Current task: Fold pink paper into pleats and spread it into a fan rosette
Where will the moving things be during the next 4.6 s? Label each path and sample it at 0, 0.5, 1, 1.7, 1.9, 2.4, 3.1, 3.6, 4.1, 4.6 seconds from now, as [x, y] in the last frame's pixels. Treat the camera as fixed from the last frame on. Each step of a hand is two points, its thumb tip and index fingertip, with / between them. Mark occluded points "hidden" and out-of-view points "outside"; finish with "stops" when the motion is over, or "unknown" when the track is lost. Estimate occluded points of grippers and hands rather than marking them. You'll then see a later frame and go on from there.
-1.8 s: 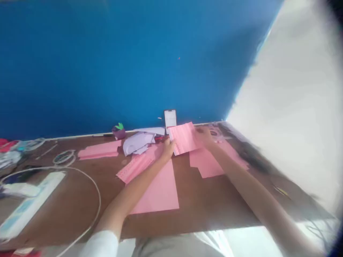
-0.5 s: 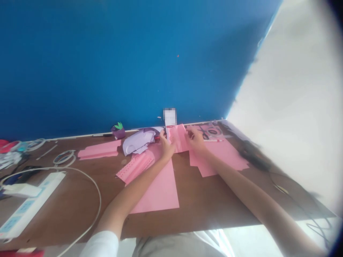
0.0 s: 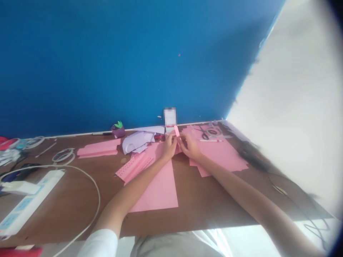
left hand: [177, 138]/[178, 136] [176, 137]/[176, 138] [177, 138]/[177, 140] [178, 140]/[179, 139] [177, 141]/[179, 137] [178, 137]/[177, 133] [177, 139]/[177, 138] [178, 138]/[175, 134] stops

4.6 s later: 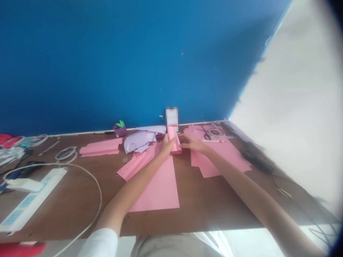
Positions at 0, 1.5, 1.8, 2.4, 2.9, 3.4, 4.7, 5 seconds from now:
left hand: [177, 137]/[174, 134] [177, 137]/[179, 137] [178, 137]/[180, 139] [178, 137]/[180, 138] [180, 137]/[182, 137] [179, 137]/[182, 139] [181, 138]/[182, 143] [182, 138]/[183, 142]
right hand: [180, 146]/[176, 137] [181, 142]/[182, 133] [182, 138]/[183, 135] [182, 138]/[181, 139] [182, 139]/[183, 142] [181, 141]/[183, 143] [185, 137]/[186, 131] [185, 137]/[186, 131]

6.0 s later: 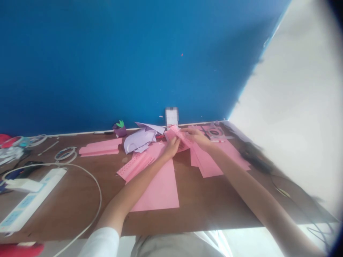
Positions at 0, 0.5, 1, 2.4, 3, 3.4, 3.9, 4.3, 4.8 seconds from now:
creased pink paper with cut-out borders: [180, 138] [181, 137] [181, 137] [185, 133] [187, 139] [182, 140] [181, 136] [183, 136] [183, 140]
left hand: [180, 138]/[182, 141] [180, 139]/[182, 140] [180, 140]/[182, 140] [180, 137]/[181, 140] [180, 125]/[179, 129] [173, 119]/[170, 128] [167, 118]/[165, 127] [162, 108]/[162, 112] [181, 126]/[179, 133]
right hand: [185, 136]/[180, 131] [186, 133]/[182, 131] [188, 132]/[183, 131] [194, 126]/[192, 122] [190, 132]/[185, 125] [191, 124]/[194, 127] [191, 124]/[191, 127] [193, 123]/[192, 127] [188, 123]/[184, 126]

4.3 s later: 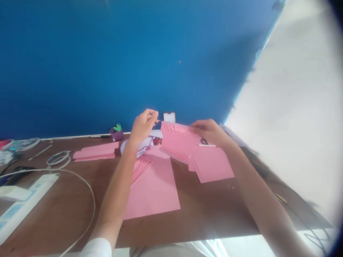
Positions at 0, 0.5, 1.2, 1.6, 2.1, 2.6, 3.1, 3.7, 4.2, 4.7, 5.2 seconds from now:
creased pink paper with cut-out borders: [181, 141] [181, 145] [179, 143] [180, 142] [184, 145] [182, 141] [183, 142] [183, 139] [184, 138] [182, 139] [192, 141]
left hand: [160, 113]/[160, 116] [178, 131]/[176, 138] [174, 129]/[176, 129] [177, 131]/[176, 132] [182, 127]/[183, 129] [186, 129]/[178, 134] [185, 124]/[171, 131] [181, 127]/[177, 127] [187, 131]/[183, 131] [186, 130]/[178, 134] [188, 129]/[182, 137]
right hand: [191, 128]/[190, 132] [186, 128]/[182, 131] [187, 125]/[182, 126] [189, 124]/[185, 124] [190, 123]/[186, 124] [187, 122]/[186, 122] [190, 119]/[192, 119] [192, 121]/[193, 120] [190, 120]/[191, 121] [193, 125]/[190, 124] [193, 122]/[189, 124]

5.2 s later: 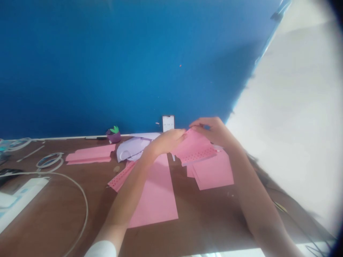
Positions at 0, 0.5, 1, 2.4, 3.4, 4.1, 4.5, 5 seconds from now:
left hand: [189, 134]/[182, 141] [186, 130]/[180, 137] [176, 134]/[179, 134] [182, 134]/[186, 135] [190, 131]/[182, 138] [190, 129]/[187, 136] [184, 136]/[187, 137] [188, 134]/[185, 136]
right hand: [194, 127]/[190, 129] [197, 123]/[196, 126] [198, 125]/[198, 127] [196, 125]/[192, 124] [200, 123]/[196, 123] stops

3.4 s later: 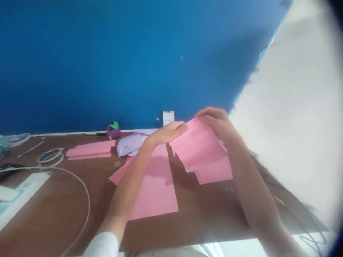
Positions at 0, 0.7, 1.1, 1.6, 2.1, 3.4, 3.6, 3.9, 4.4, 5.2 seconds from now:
creased pink paper with cut-out borders: [196, 143] [193, 139] [196, 139] [195, 143] [194, 138] [190, 140] [186, 136] [187, 134] [188, 134] [191, 137]
left hand: [190, 125]/[182, 133] [190, 124]/[187, 131] [184, 131]/[187, 132] [188, 129]/[185, 131] [189, 131]/[180, 133] [188, 128]/[189, 126] [186, 125]/[186, 127] [185, 123]/[183, 125] [182, 122]/[181, 121] [182, 123]/[180, 125]
right hand: [201, 118]/[197, 118] [199, 118]/[194, 120] [201, 118]/[195, 120] [199, 122]/[196, 118] [199, 123]/[196, 120] [197, 122]/[193, 125] [195, 123]/[191, 125] [198, 120]/[196, 121] [200, 116]/[200, 118] [200, 114]/[200, 113]

